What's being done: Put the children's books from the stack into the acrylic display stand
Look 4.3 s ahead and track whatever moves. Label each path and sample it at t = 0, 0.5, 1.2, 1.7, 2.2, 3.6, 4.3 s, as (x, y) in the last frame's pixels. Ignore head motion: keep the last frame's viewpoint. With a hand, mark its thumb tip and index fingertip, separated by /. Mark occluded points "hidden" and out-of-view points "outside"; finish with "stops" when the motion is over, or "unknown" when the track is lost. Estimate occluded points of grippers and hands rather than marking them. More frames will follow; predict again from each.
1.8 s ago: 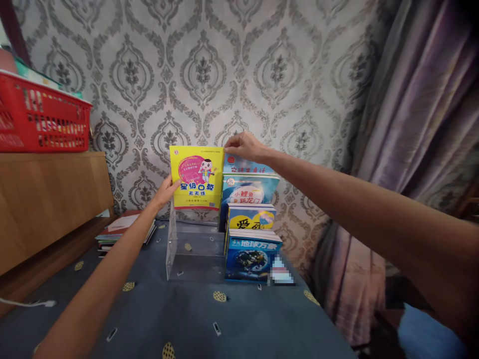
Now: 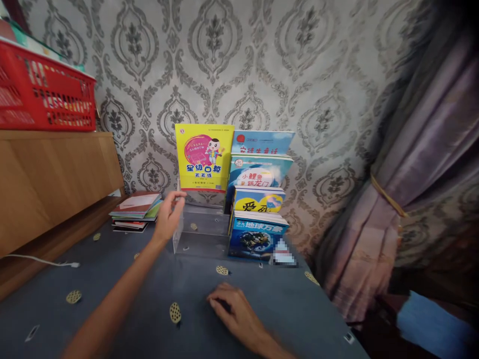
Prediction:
orange-brown and white picture book: (137, 202) (137, 202) (137, 202) (137, 201) (136, 207) (163, 304) (198, 306)

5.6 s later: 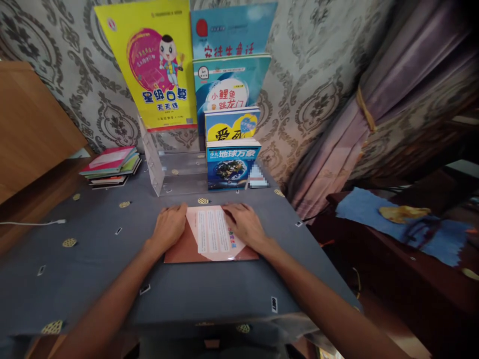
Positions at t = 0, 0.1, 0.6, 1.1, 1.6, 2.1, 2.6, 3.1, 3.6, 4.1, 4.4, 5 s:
orange-brown and white picture book: (211, 233) (211, 233) (211, 234) (210, 234) (197, 253) (189, 249) (206, 243) (207, 243) stops
left hand: (180, 214)/(184, 214) (177, 213)/(181, 212) (180, 214)/(185, 212) (186, 214)/(188, 211) (193, 218)/(197, 216) (207, 225)/(215, 217) (218, 216)/(226, 212) (206, 212)/(214, 208) (187, 201)/(191, 199) (188, 202)/(191, 200) (188, 203)/(192, 202) (204, 210)/(206, 206)
right hand: (226, 215)/(220, 210) (232, 210)/(225, 209) (231, 211)/(226, 211) (229, 212)/(225, 211) (232, 246)/(229, 247) (220, 248)/(218, 257) (224, 214)/(220, 215) (221, 215)/(214, 210) (216, 216)/(209, 211) (199, 220)/(196, 208) (209, 215)/(204, 205) (219, 206)/(208, 200)

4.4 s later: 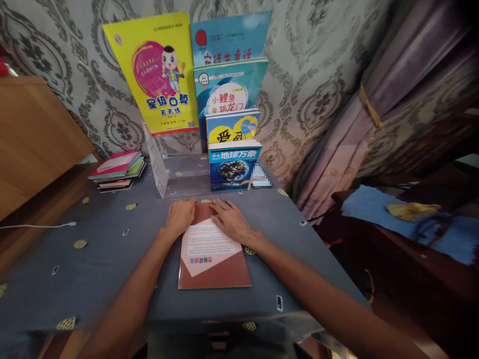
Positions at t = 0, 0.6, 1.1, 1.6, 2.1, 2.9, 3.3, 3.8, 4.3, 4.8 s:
orange-brown and white picture book: (213, 242) (211, 240) (212, 241) (213, 239) (212, 234) stops
left hand: (193, 205)/(196, 203) (208, 211)/(210, 207) (233, 250)/(243, 244) (237, 284)/(249, 270) (236, 266)/(250, 262) (188, 280)/(200, 269) (180, 282)/(192, 270) stops
right hand: (213, 216)/(208, 206) (223, 206)/(211, 201) (223, 206)/(213, 197) (223, 206)/(214, 197) (222, 207)/(214, 198) (222, 208)/(214, 199) (215, 213)/(208, 211) (187, 257)/(176, 258) (185, 235)/(177, 228) (185, 215)/(182, 208)

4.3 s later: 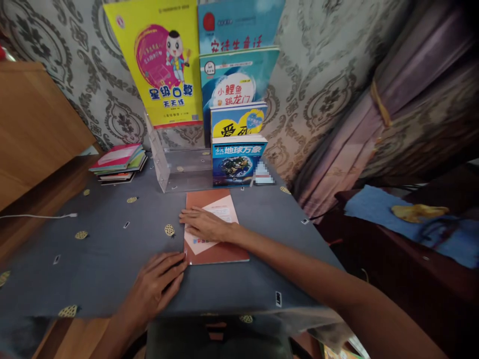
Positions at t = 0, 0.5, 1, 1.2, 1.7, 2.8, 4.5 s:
orange-brown and white picture book: (213, 225) (214, 226) (215, 226) (215, 227) (215, 228) (212, 226) (230, 221)
left hand: (179, 273)/(191, 264) (179, 273)/(191, 263) (181, 273)/(194, 264) (181, 274)/(195, 263) (181, 274)/(193, 265) (192, 220)/(191, 207) (195, 221)/(201, 222)
right hand: (186, 229)/(178, 223) (186, 209)/(183, 202) (210, 203)/(207, 194) (221, 203)/(217, 194) (224, 246)/(218, 226) (220, 232)/(221, 210) unknown

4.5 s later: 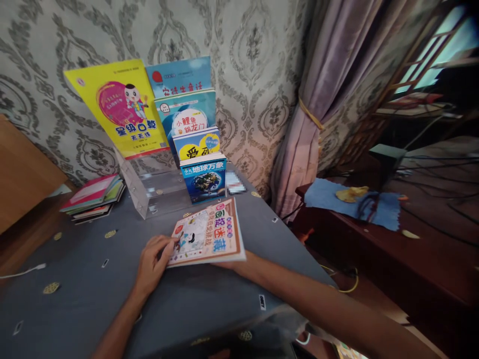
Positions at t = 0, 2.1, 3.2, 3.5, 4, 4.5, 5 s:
orange-brown and white picture book: (207, 234) (206, 245) stops
left hand: (173, 243)/(180, 242) (183, 230)/(186, 223) stops

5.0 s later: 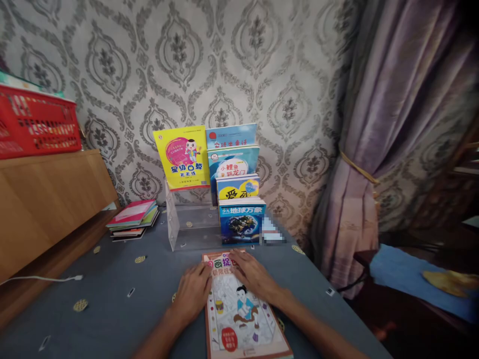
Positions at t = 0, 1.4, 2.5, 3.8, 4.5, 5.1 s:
left hand: (208, 276)/(214, 271) (208, 278)/(212, 274) (217, 295)/(215, 273) (218, 302)/(215, 274) (219, 302)/(216, 274) (245, 281)/(243, 264)
right hand: (234, 268)/(226, 256) (245, 292)/(236, 278) outside/(246, 338) unknown

